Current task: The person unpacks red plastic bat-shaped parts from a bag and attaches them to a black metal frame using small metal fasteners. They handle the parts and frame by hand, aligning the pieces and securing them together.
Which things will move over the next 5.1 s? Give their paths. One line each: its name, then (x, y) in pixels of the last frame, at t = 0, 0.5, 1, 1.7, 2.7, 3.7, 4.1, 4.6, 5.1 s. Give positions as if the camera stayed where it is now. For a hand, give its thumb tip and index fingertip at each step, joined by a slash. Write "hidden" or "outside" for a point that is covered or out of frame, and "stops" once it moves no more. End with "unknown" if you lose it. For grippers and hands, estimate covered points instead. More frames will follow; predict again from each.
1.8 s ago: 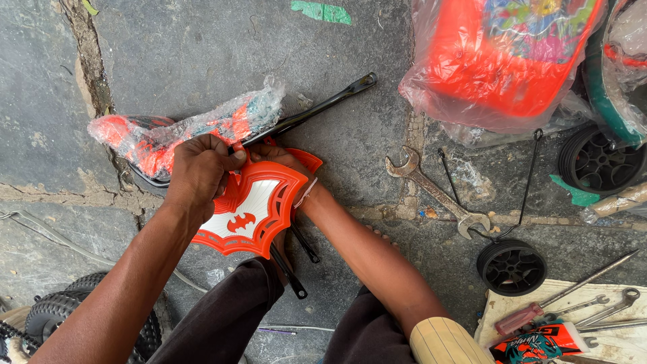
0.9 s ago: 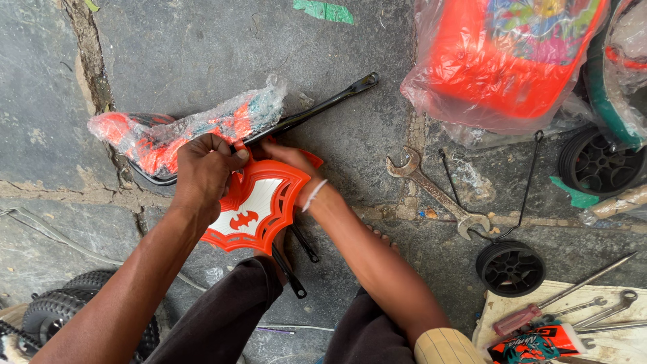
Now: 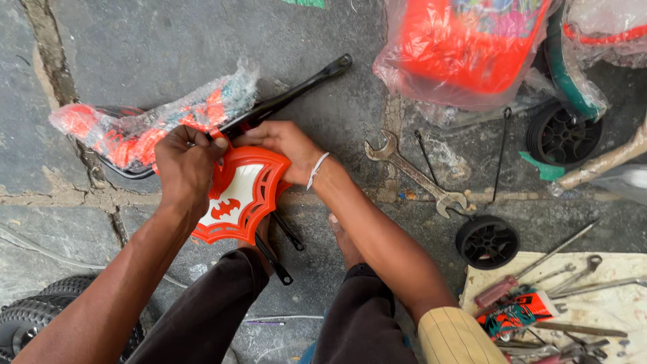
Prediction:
black metal bike frame with red bat-shaped panels: (218, 158) (219, 153) (215, 154) (177, 155) outside hidden hidden hidden hidden
large double open-ended wrench: (416, 176) (416, 176) (416, 176) (416, 176) (416, 176) (415, 149) (433, 175) (641, 349) (590, 303)
orange and teal printed tube pad: (516, 314) (516, 314) (516, 314) (516, 314) (516, 314) (516, 314) (516, 314) (516, 314) (568, 302)
left hand: (221, 138)/(207, 144) (226, 140)/(213, 147) (223, 139)/(209, 147) (210, 88)/(183, 45) (226, 187)/(216, 181) (233, 190)/(220, 177) (252, 170)/(237, 158) (276, 167)/(259, 154) (225, 198)/(203, 181)
right hand: (261, 121)/(236, 129) (261, 122)/(237, 138) (258, 116)/(234, 135) (370, 212)/(359, 206) (446, 255)/(436, 249) (430, 195)/(438, 172) (451, 225)/(463, 209) outside (570, 296)/(642, 290)

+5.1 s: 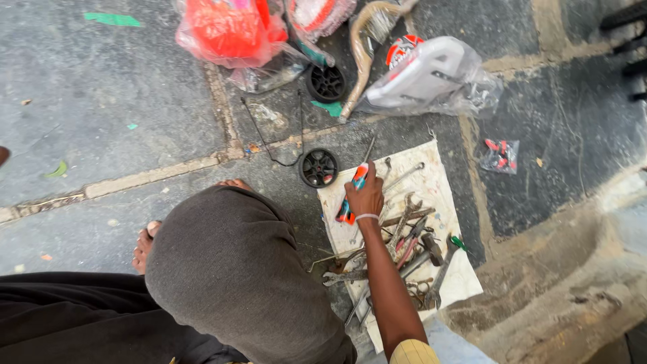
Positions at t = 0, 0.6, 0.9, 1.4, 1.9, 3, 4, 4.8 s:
orange and teal printed tube pad: (353, 192) (329, 164) (309, 148) (263, 113) stops
white backrest in a clear plastic bag: (430, 79) (430, 79) (430, 79) (447, 74) (497, 77) outside outside outside
bubble-wrapped bicycle seat with metal post: (319, 14) (319, 14) (319, 14) (319, 14) (319, 14) (319, 14) outside outside
left hand: (50, 157)/(25, 151) outside (52, 140)/(34, 102) (187, 158)/(184, 128) (20, 88)/outside outside (171, 117)/(199, 126) unknown
right hand: (348, 184)/(373, 163) (324, 145)/(341, 129) (302, 123)/(316, 105) (382, 44)/(419, 53) (485, 102)/(511, 82) outside outside outside

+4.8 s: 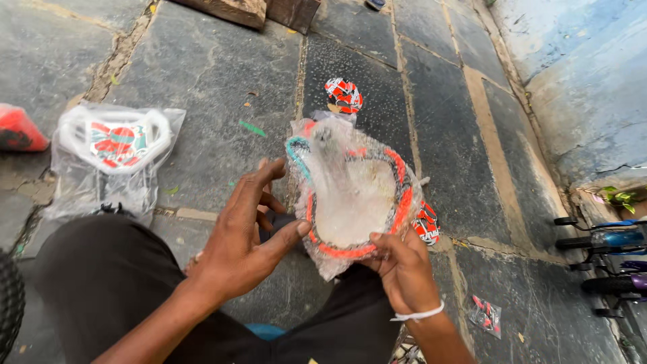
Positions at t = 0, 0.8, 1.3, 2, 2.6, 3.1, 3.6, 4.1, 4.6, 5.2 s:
bubble-wrapped bicycle seat with metal post: (352, 200) (339, 351) (327, 357) (327, 349) (323, 346) (321, 346) (315, 360) outside (325, 350) (329, 347)
left hand: (309, 228)/(287, 169) (346, 350)/(327, 325) outside/(326, 337) (334, 363)/(335, 332) (319, 354)/(320, 338) (311, 350)/(308, 332) (299, 356)/(297, 350) outside/(306, 341) outside/(314, 346) outside/(318, 342)
right hand: (378, 236)/(376, 219) (372, 347)/(376, 319) (337, 356)/(343, 346) outside/(339, 360) outside/(333, 358) outside/(334, 351) outside outside/(329, 361) outside/(341, 358) outside/(342, 353)

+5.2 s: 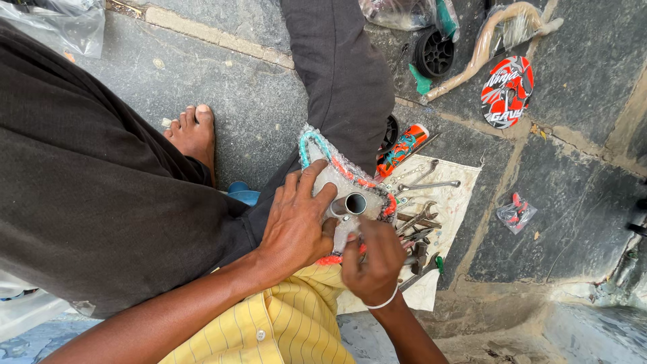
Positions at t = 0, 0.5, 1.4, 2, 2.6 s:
bubble-wrapped bicycle seat with metal post: (344, 199) (342, 200) (334, 194) (342, 195) (351, 154)
pliers with pinkish-red handles: (419, 241) (419, 241) (419, 241) (432, 267) (481, 264)
left hand: (329, 224)/(331, 194) (330, 221)/(332, 191) (331, 203)/(312, 166) (351, 196)/(325, 173) (351, 168)/(337, 130)
right hand: (356, 230)/(357, 215) (345, 220)/(346, 223) (483, 217)/(475, 217) (415, 276)/(417, 279) (473, 260)/(475, 252)

